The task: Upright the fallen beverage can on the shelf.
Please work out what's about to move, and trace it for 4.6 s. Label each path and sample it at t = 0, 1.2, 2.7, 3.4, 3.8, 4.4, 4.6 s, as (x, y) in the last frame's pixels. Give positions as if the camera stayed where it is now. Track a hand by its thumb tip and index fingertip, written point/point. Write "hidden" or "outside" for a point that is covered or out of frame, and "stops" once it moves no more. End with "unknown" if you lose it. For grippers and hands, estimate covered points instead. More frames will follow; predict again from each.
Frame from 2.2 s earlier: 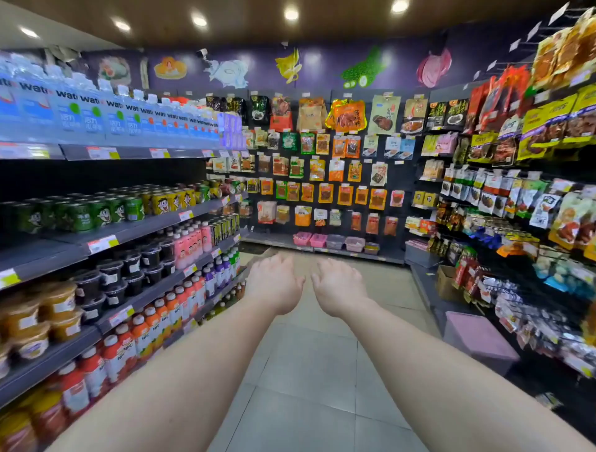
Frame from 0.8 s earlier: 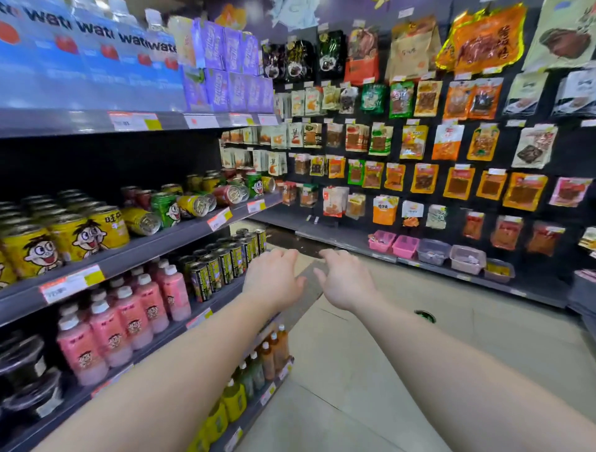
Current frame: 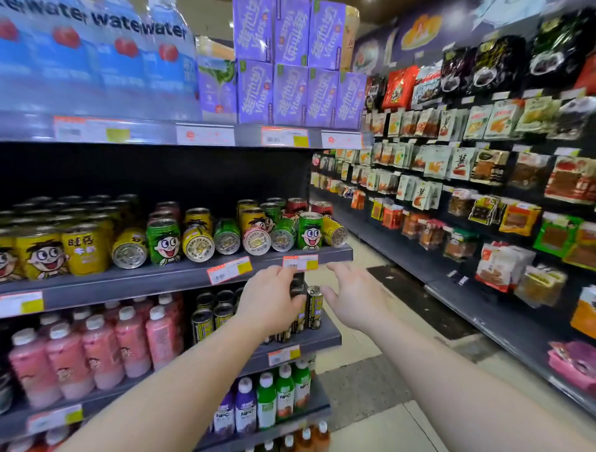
left hand: (306, 290)/(295, 265) (324, 231)/(306, 207) (301, 239)/(280, 217) (336, 232)/(320, 211) (335, 229)/(319, 210) (327, 224)/(307, 207) (329, 226)/(308, 207)
right hand: (321, 281)/(328, 261) (327, 236)/(334, 223) (329, 228)/(340, 209) (330, 225)/(327, 215) (321, 220)/(320, 211) (330, 231)/(330, 219) (328, 227)/(329, 217)

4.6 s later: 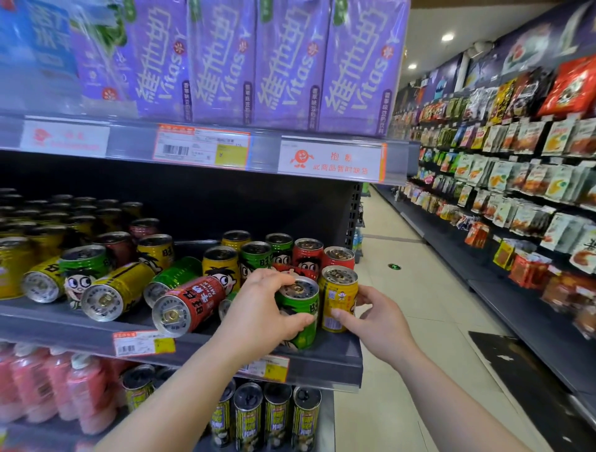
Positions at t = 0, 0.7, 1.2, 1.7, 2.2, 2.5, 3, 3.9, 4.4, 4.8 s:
yellow milk can: (338, 298) (342, 276) stops
green milk can: (298, 312) (313, 312) (326, 314) stops
green milk can: (229, 306) (229, 306) (229, 306) (229, 306) (229, 306) (244, 302) (261, 301) (275, 302) (283, 302) (283, 302)
red milk can: (189, 305) (189, 305) (189, 305) (189, 305) (189, 305) (189, 305) (189, 305) (199, 295) (220, 298) (232, 299)
red milk can: (307, 257) (307, 257) (308, 261) (301, 265) stops
left hand: (316, 316)/(296, 270) (284, 280)/(282, 254) (307, 300)/(311, 267) (308, 271)/(296, 241) (282, 286)/(284, 244) (260, 338)/(246, 279) (263, 311)/(264, 252) (213, 311)/(190, 261) (221, 301)/(205, 260) (188, 276)/(169, 237)
right hand: (332, 309)/(346, 288) (291, 321)/(321, 270) (315, 324)/(330, 285) (317, 323)/(332, 285) (312, 324)/(352, 272) (306, 319)/(337, 276) (302, 319)/(334, 279) (241, 327)/(261, 293) (205, 333)/(225, 296) (208, 330)/(216, 295)

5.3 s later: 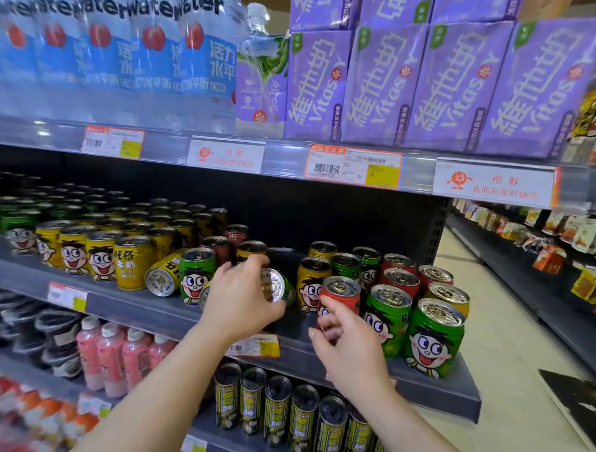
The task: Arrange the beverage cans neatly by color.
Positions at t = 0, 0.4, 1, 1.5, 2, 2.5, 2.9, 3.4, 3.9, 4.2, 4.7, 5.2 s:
green milk can: (273, 286) (294, 301) (278, 294) (277, 299) (256, 290) stops
yellow milk can: (208, 295) (208, 295) (241, 290) (262, 291) (260, 293) (259, 293) (255, 286) (259, 283) (256, 287) (250, 285) (252, 290) (253, 290)
green milk can: (197, 275) (197, 275) (197, 275) (197, 275) (198, 275) (225, 282) (225, 282) (225, 282) (225, 282) (225, 282) (225, 282) (215, 279)
yellow milk can: (165, 275) (165, 275) (165, 275) (165, 275) (160, 269) (155, 262) (178, 268) (198, 269) (197, 279) (198, 280) (195, 279) (204, 273)
left hand: (286, 299)/(267, 258) (302, 313)/(295, 260) (249, 313)/(232, 275) (269, 296)/(260, 262) (205, 278)/(188, 247) (214, 280)/(204, 241) (181, 292)/(168, 268) (211, 280)/(207, 233) (199, 295)/(196, 259) (198, 298)/(200, 263) (193, 294)/(197, 252) (218, 301)/(223, 258)
right hand: (310, 327)/(319, 287) (334, 325)/(347, 297) (269, 312)/(289, 281) (279, 316)/(294, 282) (248, 310)/(269, 275) (252, 306)/(272, 276) (222, 299)/(237, 269) (229, 304)/(238, 270) (231, 306)/(241, 267) (234, 300)/(247, 266) (248, 290)/(271, 259) (259, 307)/(279, 271)

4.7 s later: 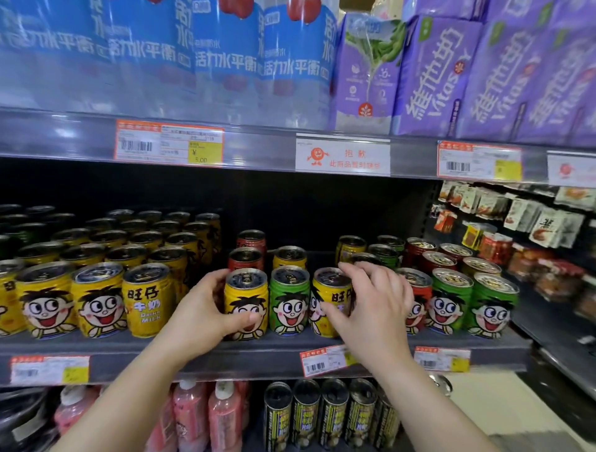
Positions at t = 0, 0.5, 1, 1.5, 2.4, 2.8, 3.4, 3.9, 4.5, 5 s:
red milk can: (414, 299) (414, 299) (414, 299) (414, 299) (406, 296) (405, 298) (407, 289) (429, 279) (260, 293) (244, 301)
green milk can: (380, 301) (380, 301) (378, 300) (375, 299) (413, 297) stops
yellow milk can: (332, 301) (329, 301) (328, 284) (330, 265) stops
green milk can: (290, 299) (288, 298) (289, 299) (362, 302) stops
yellow milk can: (246, 303) (255, 293) (255, 293) (257, 304) (283, 301) (282, 301) (282, 301) (314, 298) (316, 293) (316, 293)
left hand: (260, 321)/(234, 270) (285, 321)/(273, 272) (284, 319)/(273, 275) (284, 310)/(247, 262) (307, 311)/(279, 270) (307, 317)/(280, 274) (303, 322)/(281, 278) (338, 314)/(312, 274) (268, 318)/(261, 280) (265, 294)/(224, 248)
right hand: (321, 301)/(340, 264) (334, 316)/(350, 274) (332, 294)/(342, 269) (362, 315)/(377, 279) (389, 295)/(404, 263) (392, 294)/(416, 263) (392, 286)/(419, 257) (411, 276)/(431, 238) (247, 294)/(275, 242) (317, 294)/(316, 272)

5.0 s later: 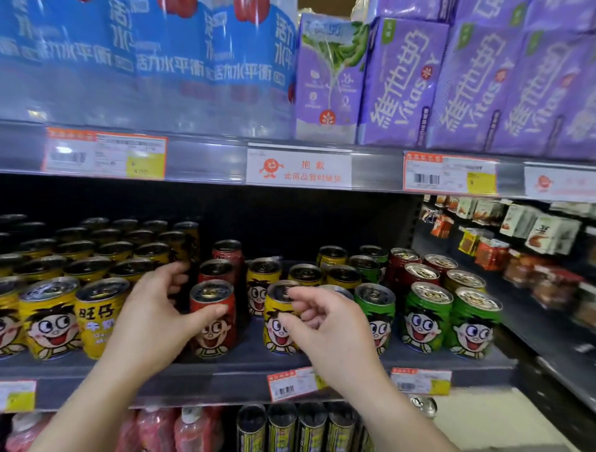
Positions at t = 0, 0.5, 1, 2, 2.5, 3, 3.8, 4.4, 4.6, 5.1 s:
red milk can: (212, 318) (212, 318) (212, 318) (212, 318) (212, 318) (212, 318) (197, 326) (193, 285) stops
red milk can: (421, 277) (421, 277) (421, 277) (423, 262) (399, 254) (228, 301) (234, 308) (242, 295) (245, 291) (245, 291)
red milk can: (440, 266) (440, 266) (440, 266) (447, 244) (456, 251) (291, 316) (263, 335) (204, 324) (205, 320) (209, 322)
left hand: (227, 313)/(188, 263) (421, 286)/(404, 256) (442, 279)/(411, 254) (445, 263)/(409, 227) (417, 277)/(390, 219) (236, 303)/(220, 252) (234, 320)/(227, 262) (204, 358)/(177, 294) (202, 349)/(195, 303) (201, 341)/(183, 301)
right hand: (281, 315)/(282, 290) (437, 283)/(439, 272) (465, 262)/(466, 253) (440, 251)/(441, 233) (441, 273)/(457, 218) (268, 324)/(289, 256) (237, 334)/(268, 279) (160, 312)/(209, 270) (186, 331)/(223, 299) (221, 341)/(227, 336)

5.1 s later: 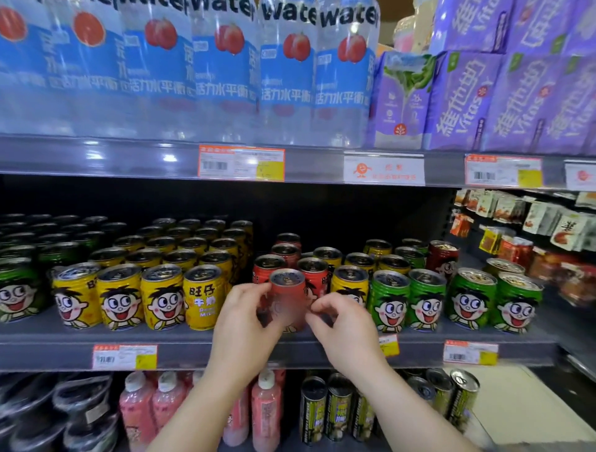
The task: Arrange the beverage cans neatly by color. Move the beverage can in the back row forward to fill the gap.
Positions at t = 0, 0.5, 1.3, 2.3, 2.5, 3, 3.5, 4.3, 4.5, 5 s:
green milk can: (388, 301) (388, 301) (388, 301) (388, 301) (388, 301) (380, 290) (378, 308) (404, 297) stops
red milk can: (442, 258) (442, 258) (449, 252) (488, 246) (407, 262) (338, 293) (330, 295) stops
left hand: (290, 312)/(270, 280) (462, 282)/(442, 252) (525, 277)/(471, 252) (474, 274)/(461, 235) (398, 297)/(409, 255) (352, 313)/(334, 284) (342, 306)/(314, 279) (450, 308)/(426, 273) (517, 306)/(489, 261) (542, 323)/(512, 280)
right hand: (306, 312)/(309, 308) (449, 269)/(446, 260) (446, 259)/(439, 241) (490, 277)/(495, 224) (407, 290)/(406, 238) (357, 288)/(362, 251) (359, 305)/(362, 277) (466, 292)/(464, 269) (541, 288)/(550, 263) (502, 301)/(490, 274)

